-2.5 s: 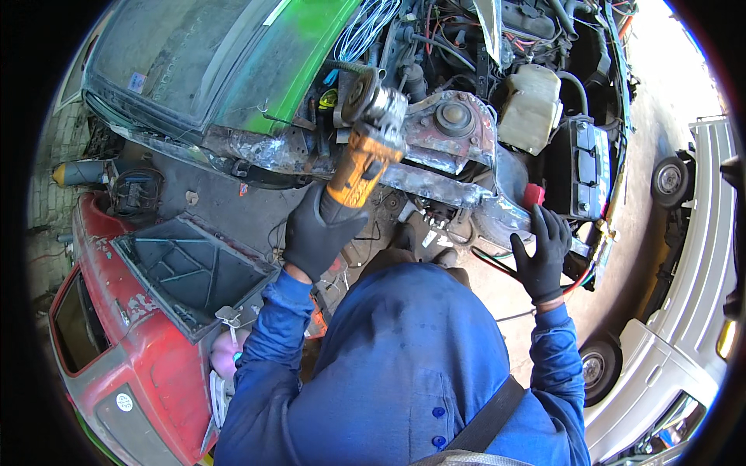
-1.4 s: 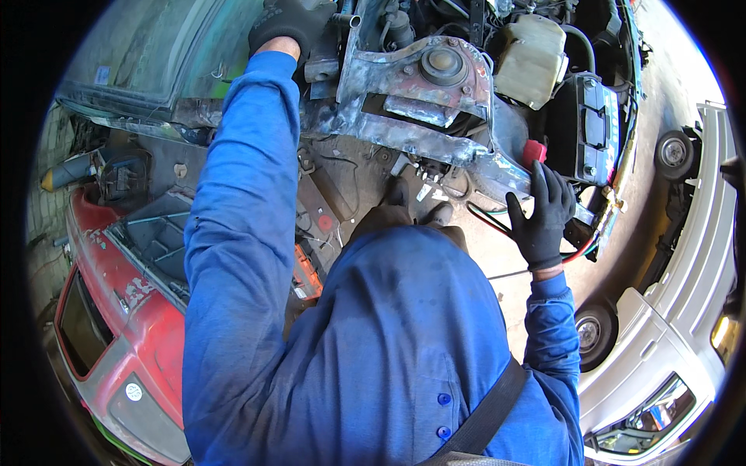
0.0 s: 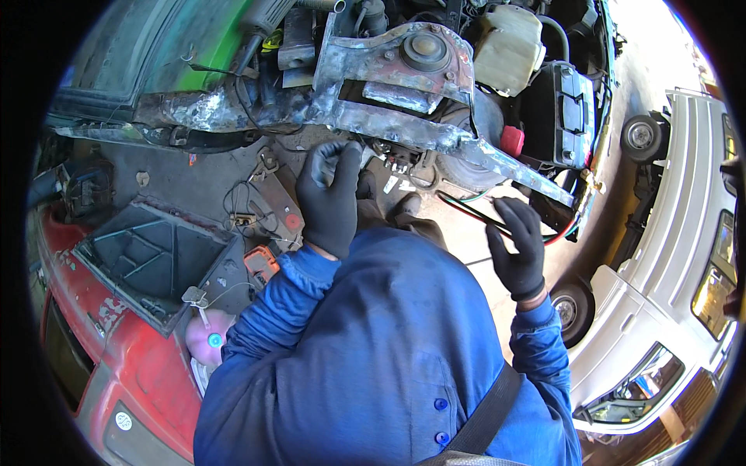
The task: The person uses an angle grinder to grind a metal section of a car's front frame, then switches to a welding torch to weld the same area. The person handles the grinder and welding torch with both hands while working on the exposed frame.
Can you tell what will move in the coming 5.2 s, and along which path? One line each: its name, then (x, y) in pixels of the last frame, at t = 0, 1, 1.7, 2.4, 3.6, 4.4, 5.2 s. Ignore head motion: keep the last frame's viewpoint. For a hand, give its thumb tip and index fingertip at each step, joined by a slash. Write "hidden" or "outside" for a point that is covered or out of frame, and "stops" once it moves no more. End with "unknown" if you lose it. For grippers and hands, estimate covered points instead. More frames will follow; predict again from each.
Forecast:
left hand: (356, 154)/(355, 151) (341, 115)/(378, 107) (348, 119)/(381, 111) (366, 142)/(377, 136) (350, 153)/(365, 129) (398, 152)/(403, 138) (476, 164)/(474, 114)
right hand: (492, 227)/(500, 200) (511, 155)/(529, 127) (511, 159)/(528, 131) (515, 160)/(528, 135) (509, 164)/(525, 133) (503, 159)/(524, 131) (506, 156)/(524, 130)

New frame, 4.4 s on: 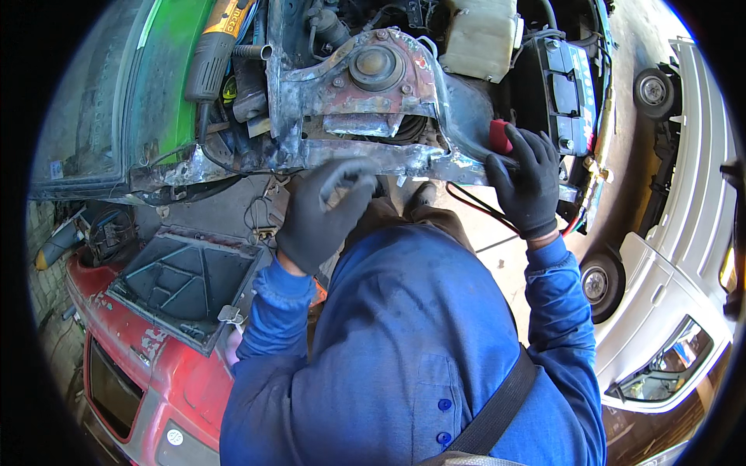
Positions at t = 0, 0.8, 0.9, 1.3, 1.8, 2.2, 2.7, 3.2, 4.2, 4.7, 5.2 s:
orange angle grinder: (224, 29) (224, 29) (224, 29) (224, 29) (224, 29) (224, 29) (224, 29) (237, 7) (381, 155) (478, 199) (440, 190)
left hand: (367, 185)/(371, 167) (453, 180)/(442, 126) (449, 180)/(444, 132) (369, 162)/(361, 132) (402, 154)/(387, 115) (419, 167)/(411, 126) (395, 170)/(383, 133) (245, 19)/(212, 7) (375, 200)/(355, 110) (441, 208)/(477, 180) (398, 204)/(467, 162)
right hand: (491, 161)/(509, 127) (494, 157)/(508, 126) (494, 156)/(508, 125) (494, 156)/(511, 126) (495, 154)/(512, 124) (496, 153)/(512, 124) (500, 153)/(515, 125) (498, 151)/(514, 123) (532, 190)/(525, 136) (458, 274)/(463, 234) (416, 274)/(429, 220)

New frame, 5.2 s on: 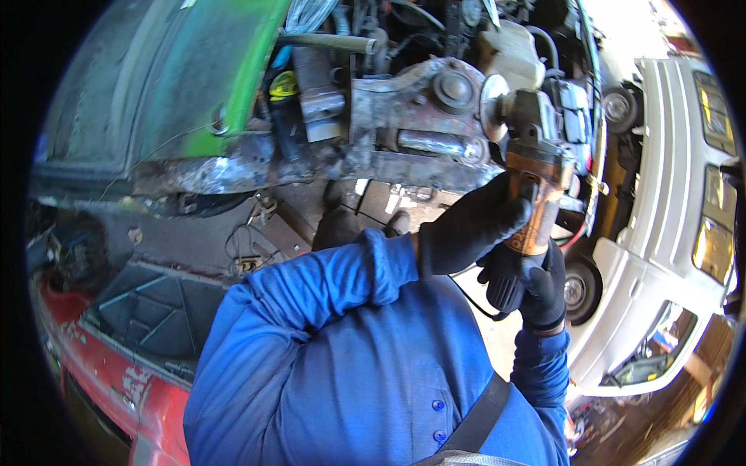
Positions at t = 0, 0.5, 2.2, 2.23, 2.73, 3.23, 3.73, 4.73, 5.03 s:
orange angle grinder: (530, 200) (510, 230) (499, 214) (498, 214) (501, 205) (518, 206) (518, 212) (540, 220) (561, 209)
left hand: (528, 208)/(543, 180) (504, 227)/(524, 235) (500, 223)/(510, 276) (499, 223)/(511, 274) (495, 211)/(516, 263) (513, 215)/(523, 270) (515, 223)/(523, 271) (530, 229)/(541, 235) (562, 245)/(565, 200)
right hand: (525, 267)/(502, 229) (503, 289)/(523, 236) (475, 244)/(519, 191) (476, 243)/(519, 188) (469, 238)/(520, 180) (486, 238)/(530, 197) (481, 241)/(532, 200) (526, 240)/(540, 206) (573, 247)/(573, 191)

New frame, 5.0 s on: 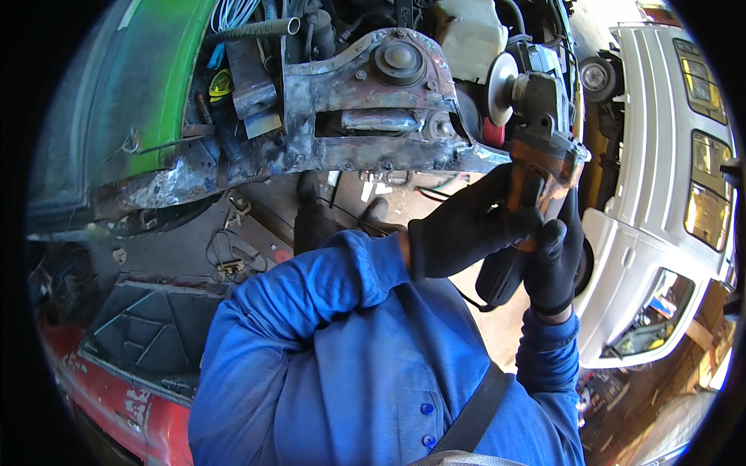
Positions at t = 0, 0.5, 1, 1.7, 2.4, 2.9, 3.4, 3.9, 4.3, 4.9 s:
orange angle grinder: (536, 181) (541, 201) (531, 226) (472, 256) (406, 244) (368, 170) (257, 120) hidden (219, 168) (240, 179)
left hand: (540, 223)/(540, 170) (546, 236)/(538, 189) (377, 165)/(396, 148) (358, 131)/(376, 112) (358, 284)/(357, 241) (364, 262)/(352, 187) (283, 185)/(239, 146) unknown
right hand: (553, 225)/(550, 159) (552, 252)/(546, 182) (512, 244)/(523, 219) (454, 271)/(470, 251) (388, 265)/(408, 229) (356, 207)/(357, 167) (362, 223)/(362, 163) (427, 218)/(429, 179) (437, 221)/(443, 184) (417, 229)/(422, 181)

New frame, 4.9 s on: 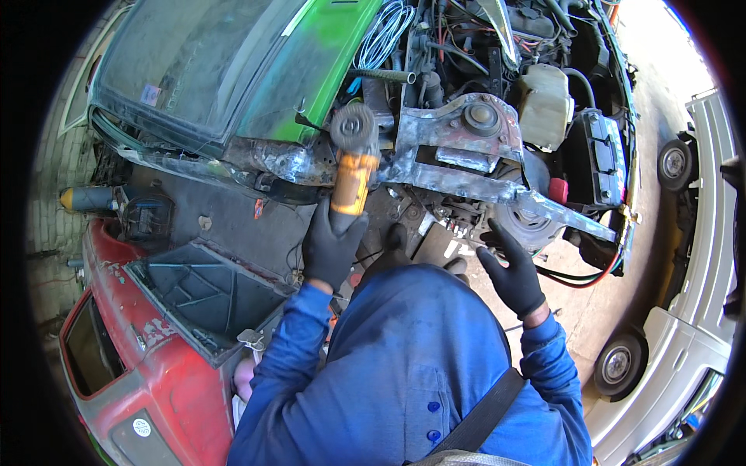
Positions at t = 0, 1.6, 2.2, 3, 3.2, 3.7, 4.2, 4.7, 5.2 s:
orange angle grinder: (352, 177) (371, 172) (357, 67) (364, 77) stops
coil of silver-blue wire: (382, 37) outside (611, 214) (566, 225) (542, 225) (458, 149) (422, 157) stops
left hand: (364, 220)/(335, 197) (373, 215)/(345, 179) (373, 99)/(337, 92) (544, 262)/(558, 207) (522, 251)/(536, 194) (455, 179)/(443, 132) (449, 211)/(441, 186) (331, 147)/(323, 135) (344, 147)/(340, 140)
right hand: (477, 255)/(490, 218) outside (651, 203)/(657, 181) (578, 225)/(582, 200) (561, 231)/(568, 190) (624, 222)/(644, 212) (625, 214)/(648, 207) stops

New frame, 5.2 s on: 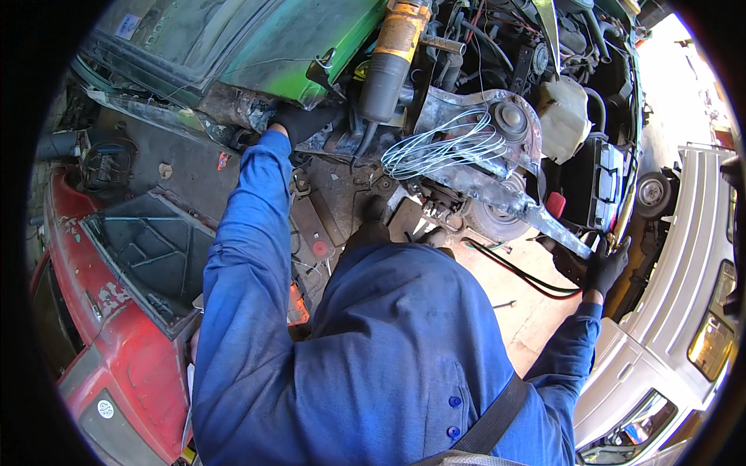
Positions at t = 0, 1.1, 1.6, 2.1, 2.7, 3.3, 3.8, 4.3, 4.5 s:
brass welding torch: (625, 212) (624, 214) (622, 214) (624, 211) (644, 216) (616, 285) (589, 307) (589, 316) (586, 321)
small orange lighter: hidden hidden hidden hidden (321, 195) (509, 206) (599, 217) (616, 229) (612, 233)
left hand: (339, 110)/(334, 101) (331, 114)/(322, 99) (323, 109)/(316, 98) (301, 119)/(297, 110) (319, 219)/(320, 204) (506, 217)/(520, 190) (594, 225)/(611, 206) (637, 192)/(633, 227) (640, 201)/(625, 228)
right hand: (604, 238)/(628, 236) (600, 237)/(627, 236) (605, 235)/(627, 237) (606, 235)/(625, 235) (614, 242)/(625, 238) (570, 345)/(589, 331) (536, 392)/(548, 368) stops

